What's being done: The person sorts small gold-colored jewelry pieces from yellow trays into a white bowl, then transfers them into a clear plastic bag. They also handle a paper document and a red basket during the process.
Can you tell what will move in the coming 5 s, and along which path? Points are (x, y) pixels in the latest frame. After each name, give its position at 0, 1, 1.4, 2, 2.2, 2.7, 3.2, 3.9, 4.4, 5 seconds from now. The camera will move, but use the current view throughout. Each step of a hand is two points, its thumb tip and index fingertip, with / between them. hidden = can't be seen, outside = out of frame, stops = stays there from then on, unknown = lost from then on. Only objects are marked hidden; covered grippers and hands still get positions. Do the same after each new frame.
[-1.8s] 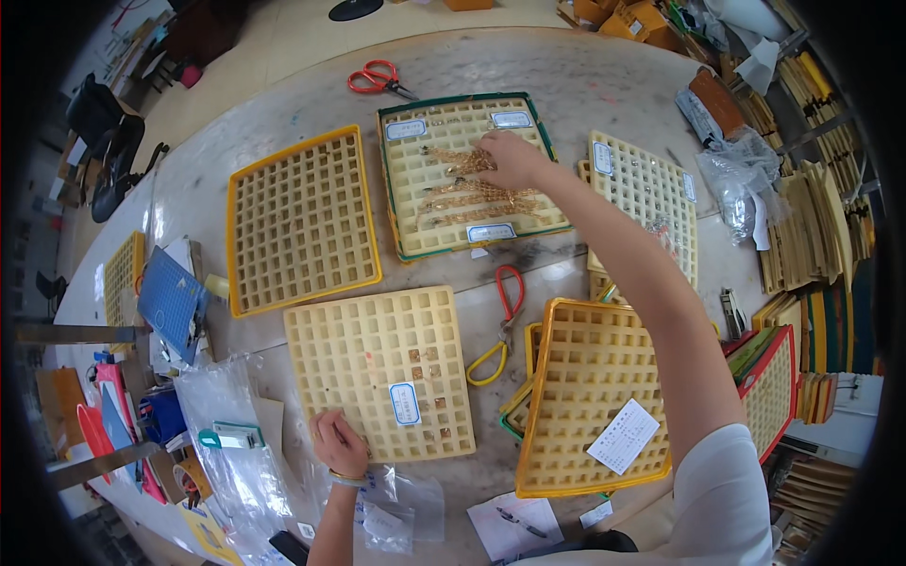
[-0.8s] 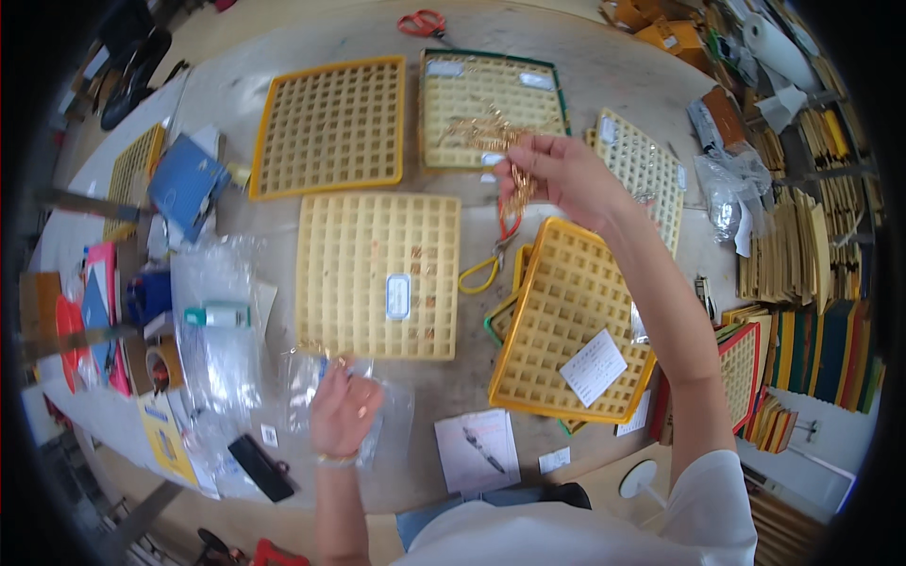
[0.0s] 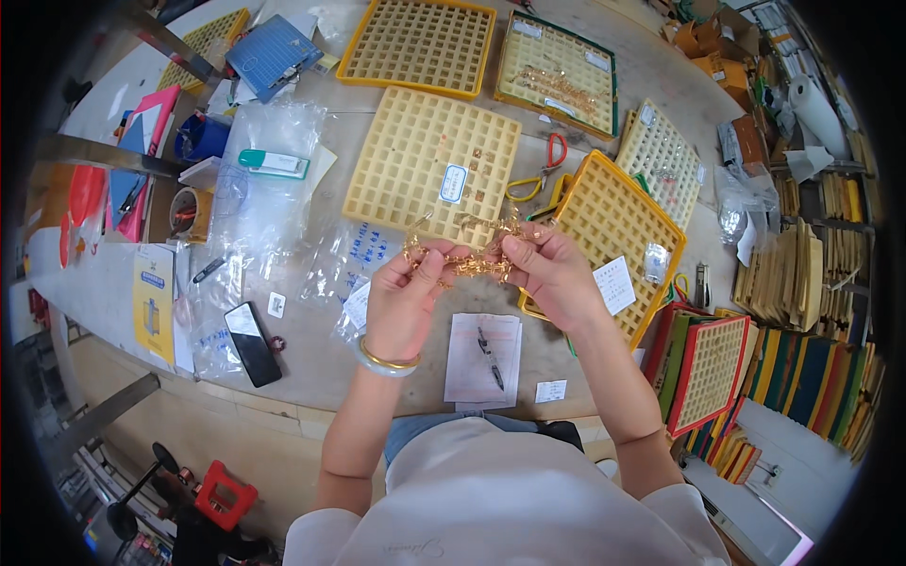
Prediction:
bunch of gold chains: (467, 259) (455, 346) (446, 391) (462, 383) (461, 375) (457, 367) (443, 346) (405, 290) (407, 283) (414, 288)
left hand: (436, 254)/(450, 241) (393, 397)/(432, 371) (449, 438)/(482, 426) (446, 409)/(488, 409) (435, 416)/(467, 409) (464, 397)/(485, 376) (448, 340)/(462, 331) (413, 264)/(423, 264) (412, 253)/(423, 250) (405, 249)/(422, 247)
right hand: (510, 237)/(499, 238) (527, 402)/(517, 380) (548, 384)/(530, 373) (520, 430)/(504, 413) (531, 426)/(507, 414) (513, 426)/(504, 402) (505, 413)/(489, 391) (569, 95)/(571, 90) (573, 93)/(578, 93) (592, 86)/(590, 89)

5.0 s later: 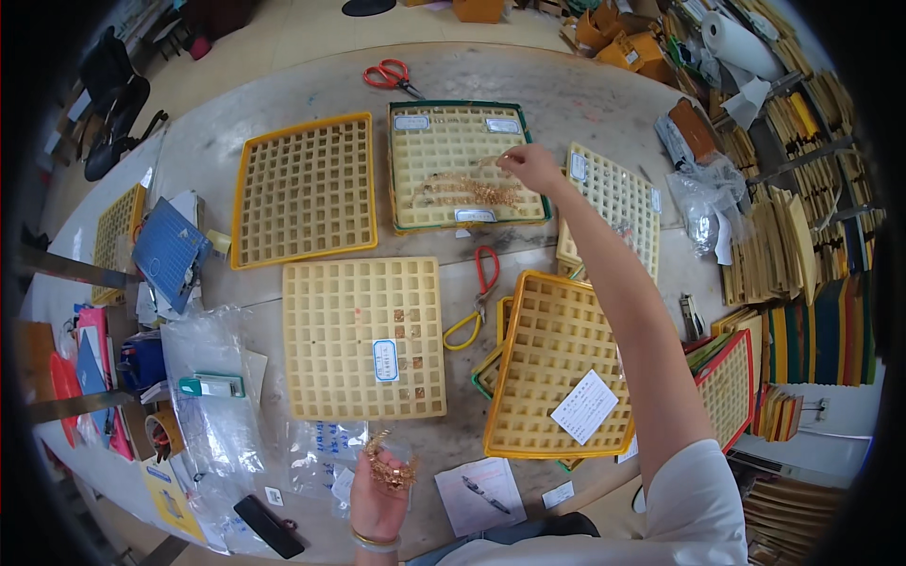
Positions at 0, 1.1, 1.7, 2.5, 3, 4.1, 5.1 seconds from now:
bunch of gold chains: (386, 467) (380, 436) (378, 443) (405, 444) (385, 450) (380, 451) (399, 475)
left hand: (358, 456)/(373, 450) (355, 431)/(371, 427) (352, 437)/(367, 432) (397, 434)/(409, 420) (371, 446)/(377, 434) (362, 448)/(371, 438) (380, 471)/(386, 460)
right hand: (502, 165)/(501, 167) (494, 181)/(491, 177) (467, 182)/(474, 177) (436, 457)/(434, 439) (484, 192)/(487, 187) (489, 201)/(495, 190) (516, 234)/(510, 233)

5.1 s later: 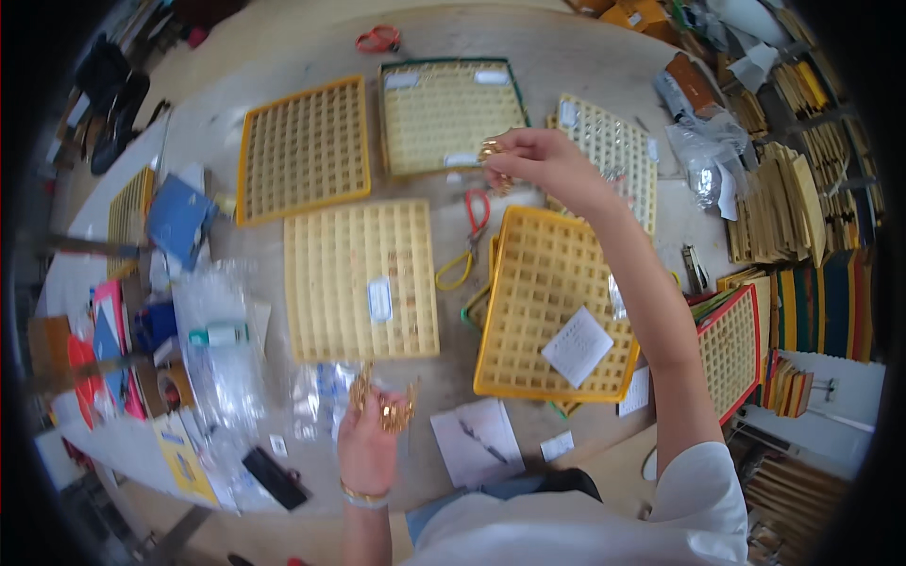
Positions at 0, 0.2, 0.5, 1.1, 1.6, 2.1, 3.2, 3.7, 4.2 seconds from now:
bunch of gold chains: (385, 405) (414, 441) (438, 504) (469, 549) (485, 548) (484, 555) (485, 565) (480, 561) (480, 559)
left hand: (366, 399)/(374, 388) (402, 434)/(414, 421) (428, 501)/(438, 486) (458, 552)/(467, 534) (476, 553)/(485, 534) (473, 565)/(486, 545) outside/(485, 549) (459, 565)/(479, 541) outside/(486, 541)
right hand: (493, 163)/(490, 165) (479, 363)/(475, 352) (473, 495)/(465, 492) (514, 515)/(495, 531) (494, 556)/(491, 539) (487, 557)/(485, 538) outside/(483, 554) (508, 564)/(490, 548) outside/(479, 551)

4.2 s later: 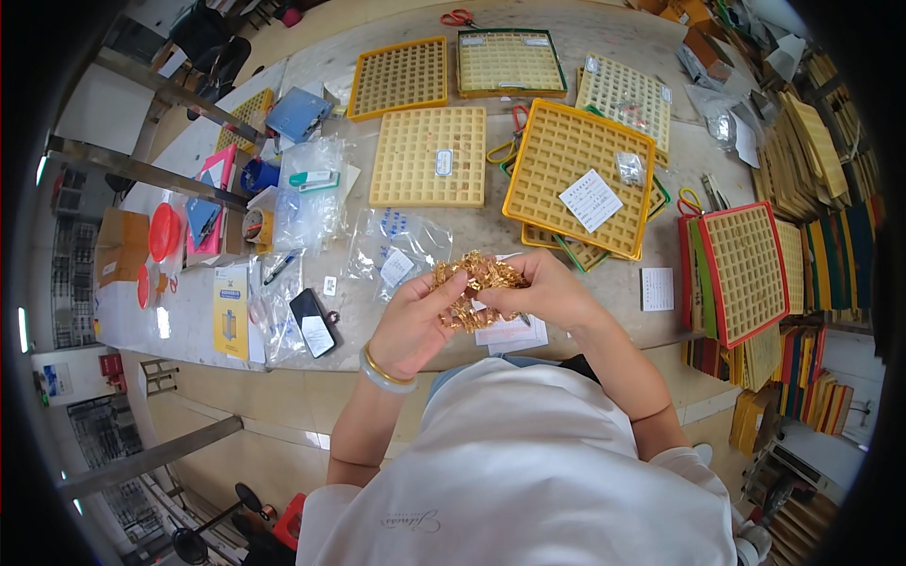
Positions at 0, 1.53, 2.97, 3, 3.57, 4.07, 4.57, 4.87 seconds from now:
bunch of gold chains: (473, 287) (482, 302) (405, 294) (402, 292) (397, 330) (363, 386) (373, 437) (357, 456)
left hand: (454, 275)/(481, 268) (467, 290)/(499, 293) (401, 281)/(401, 275) (398, 279)/(398, 273) (386, 325)/(389, 319) (353, 381)/(353, 376) (365, 433)/(364, 428) (348, 455)/(346, 450)
right hand: (482, 298)/(475, 290) (487, 318)/(496, 308) (516, 261)/(511, 245) (524, 251)/(518, 235) unknown

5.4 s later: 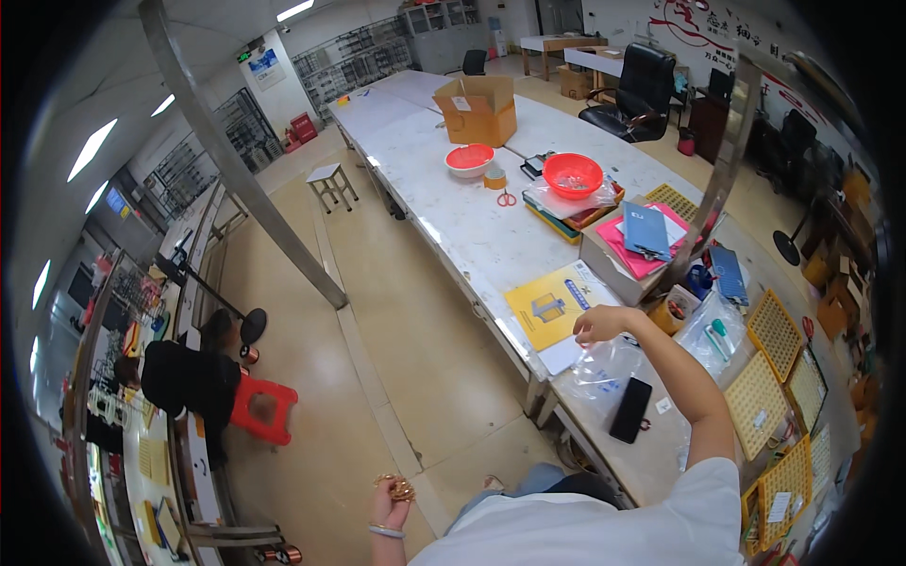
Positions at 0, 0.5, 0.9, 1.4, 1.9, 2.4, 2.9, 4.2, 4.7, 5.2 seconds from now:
bunch of gold chains: (398, 488) (361, 390) (345, 301) (348, 238) (399, 204) (475, 304) (595, 388) (673, 477) stops
red plastic basket: (470, 157) (470, 157) (470, 157) (471, 160) (485, 243) (522, 472) (640, 499) (714, 563) (726, 555) (726, 555)
pale greenish-white colander bowl: (470, 170) (470, 170) (470, 170) (469, 169) (496, 246) (555, 439) (646, 466) (660, 477) (650, 481) (646, 485)
left hand: (394, 480)/(393, 479) (348, 378)/(348, 374) (339, 289)/(341, 287) (347, 231)/(350, 231) (400, 202)/(402, 202) (479, 296)/(489, 302) (601, 391)/(608, 396) (646, 456)/(648, 446) (626, 455)/(635, 438) (628, 469)/(629, 452)
right hand: (580, 338)/(581, 333) (491, 241)/(491, 250) (470, 189)/(472, 200) (473, 177)/(481, 185) (486, 288)/(502, 287) (482, 484)/(494, 493) (598, 516)/(605, 518) outside (748, 525)/(750, 523) (763, 419)/(764, 418)

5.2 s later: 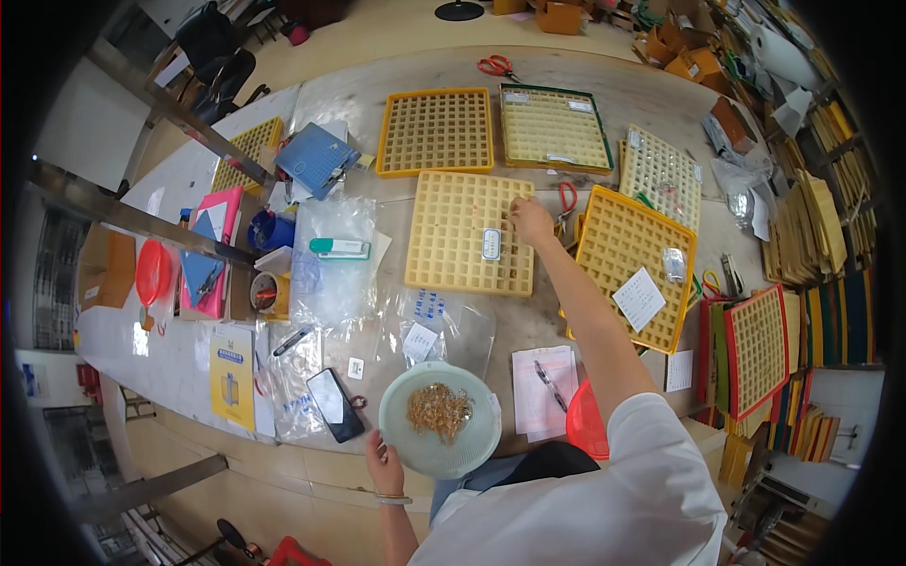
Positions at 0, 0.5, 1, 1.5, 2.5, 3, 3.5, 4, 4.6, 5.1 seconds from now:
small gold ring: hidden (523, 228) (504, 406) (493, 428) (485, 434) (521, 384) (485, 353) hidden hidden hidden
small gold ring: hidden hidden hidden hidden hidden hidden hidden hidden (499, 207) (438, 370)
left hand: (390, 446)/(378, 431) (390, 399)/(391, 388) (490, 414)/(497, 392) (463, 430)/(467, 420) (484, 444)/(469, 413) (343, 453)/(369, 471) (286, 447)/(280, 431) (320, 425)/(328, 385) (306, 442)/(318, 408) (404, 426)/(407, 397)
right hand: (515, 218)/(518, 213) (518, 208)/(523, 210) (519, 416)/(512, 400) (523, 433)/(511, 418) (508, 458)/(482, 445) (540, 366)/(530, 362) (493, 344)/(483, 341) (505, 242)/(509, 239) (503, 205)/(503, 208) (458, 378)/(449, 366)

